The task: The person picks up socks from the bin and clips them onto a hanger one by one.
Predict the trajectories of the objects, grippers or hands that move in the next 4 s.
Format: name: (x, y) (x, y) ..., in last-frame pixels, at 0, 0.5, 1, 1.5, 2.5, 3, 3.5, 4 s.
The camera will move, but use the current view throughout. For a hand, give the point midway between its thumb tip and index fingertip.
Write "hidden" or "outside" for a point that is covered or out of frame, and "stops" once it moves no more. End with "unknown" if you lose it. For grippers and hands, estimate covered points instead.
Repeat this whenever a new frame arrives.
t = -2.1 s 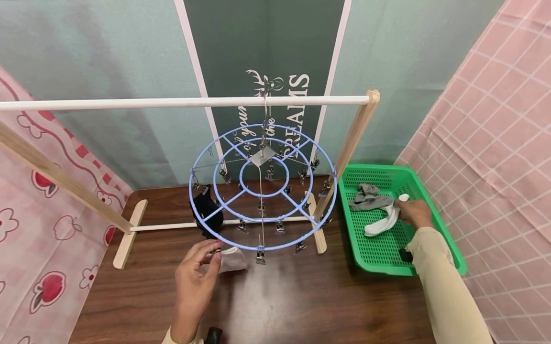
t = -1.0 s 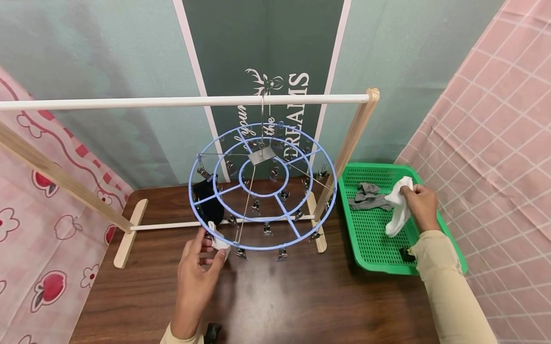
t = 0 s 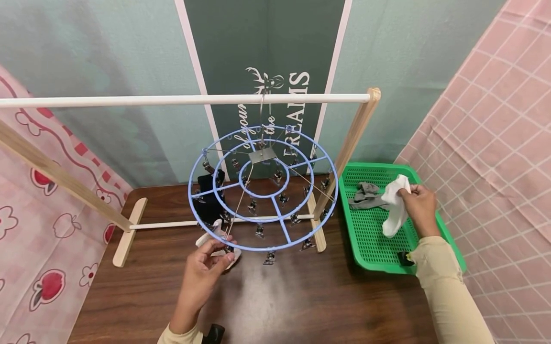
white sock: (395, 205) (390, 206) (386, 207) (388, 208) (385, 213) (378, 218) (368, 230) (354, 245)
right hand: (411, 192) (404, 189) (403, 193) (405, 191) (404, 195) (399, 199) (387, 211) (372, 231)

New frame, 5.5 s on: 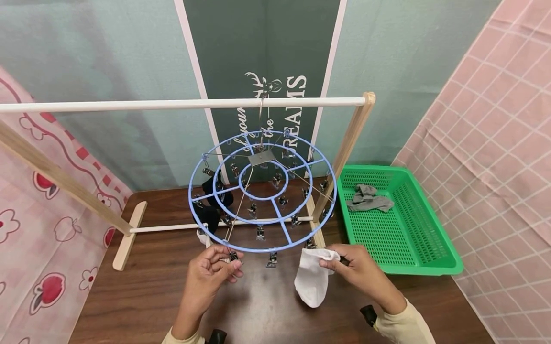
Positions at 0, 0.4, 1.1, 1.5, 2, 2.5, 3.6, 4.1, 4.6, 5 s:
white sock: (313, 276) (300, 280) (285, 285) (279, 289) (272, 293) (269, 294) (262, 293) (258, 296) (255, 297) (253, 298)
right hand: (328, 266) (315, 275) (295, 279) (287, 284) (278, 286) (273, 284) (268, 285) (261, 286) stops

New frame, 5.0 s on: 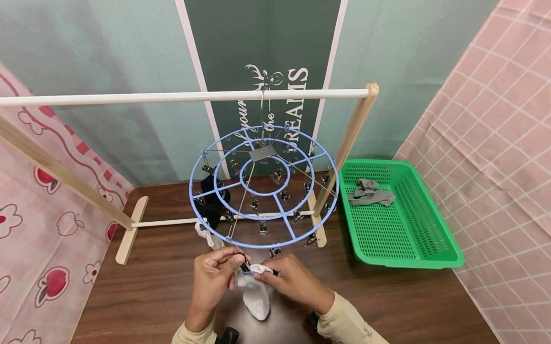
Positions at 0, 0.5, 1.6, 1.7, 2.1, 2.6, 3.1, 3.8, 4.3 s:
white sock: (255, 291) (254, 291) (249, 283) (249, 283) (240, 264) (226, 268) (221, 253) (218, 254) (207, 236)
left hand: (247, 259) (247, 259) (237, 255) (235, 255) (227, 253) (217, 250) (212, 258) (216, 244) (213, 238)
right hand: (263, 283) (263, 283) (265, 285) (265, 285) (270, 283) (284, 276) (299, 268) (344, 233) (366, 210)

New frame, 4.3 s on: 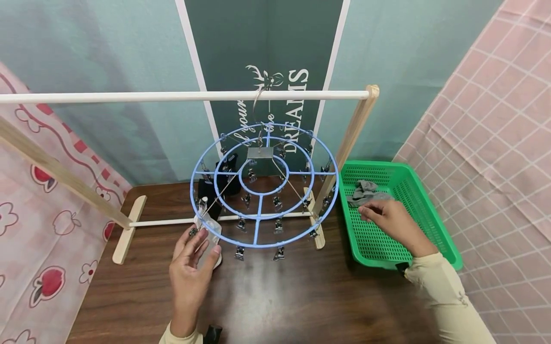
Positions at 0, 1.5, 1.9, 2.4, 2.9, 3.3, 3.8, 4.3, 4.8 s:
left hand: (213, 242) (240, 253) (239, 255) (236, 258) (232, 257) (238, 255) (236, 254) (231, 253) (227, 252)
right hand: (367, 214) (394, 199) (393, 198) (394, 205) (394, 212) (387, 203) (381, 201) (382, 197) (378, 203)

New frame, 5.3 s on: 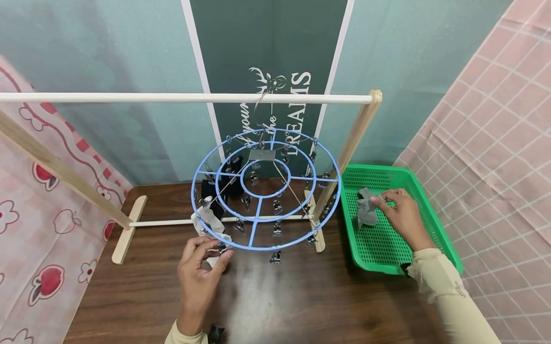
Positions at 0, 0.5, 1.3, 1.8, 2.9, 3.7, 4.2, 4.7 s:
gray sock: (366, 208) (370, 213) (362, 222) (339, 246) (293, 273) (271, 281) (267, 278) (262, 277)
right hand: (384, 204) (387, 202) (382, 213) (350, 240) (303, 269) (282, 273) (278, 271) (272, 270)

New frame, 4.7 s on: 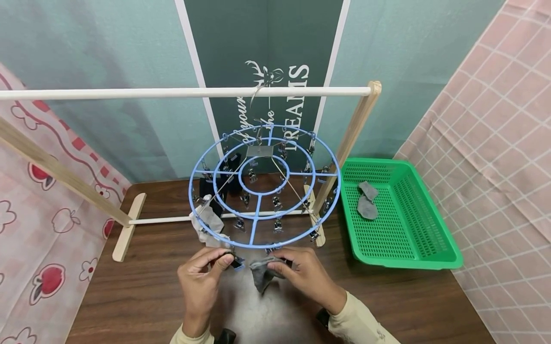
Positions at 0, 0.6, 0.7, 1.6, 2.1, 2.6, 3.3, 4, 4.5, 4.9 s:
gray sock: (262, 273) (256, 274) (256, 274) (253, 279) (252, 280) (252, 278) (252, 277) (250, 274) (249, 274) (246, 267)
right hand: (272, 266) (264, 267) (262, 267) (256, 269) (255, 269) (264, 269) (269, 268) (304, 261) (330, 246) (344, 226)

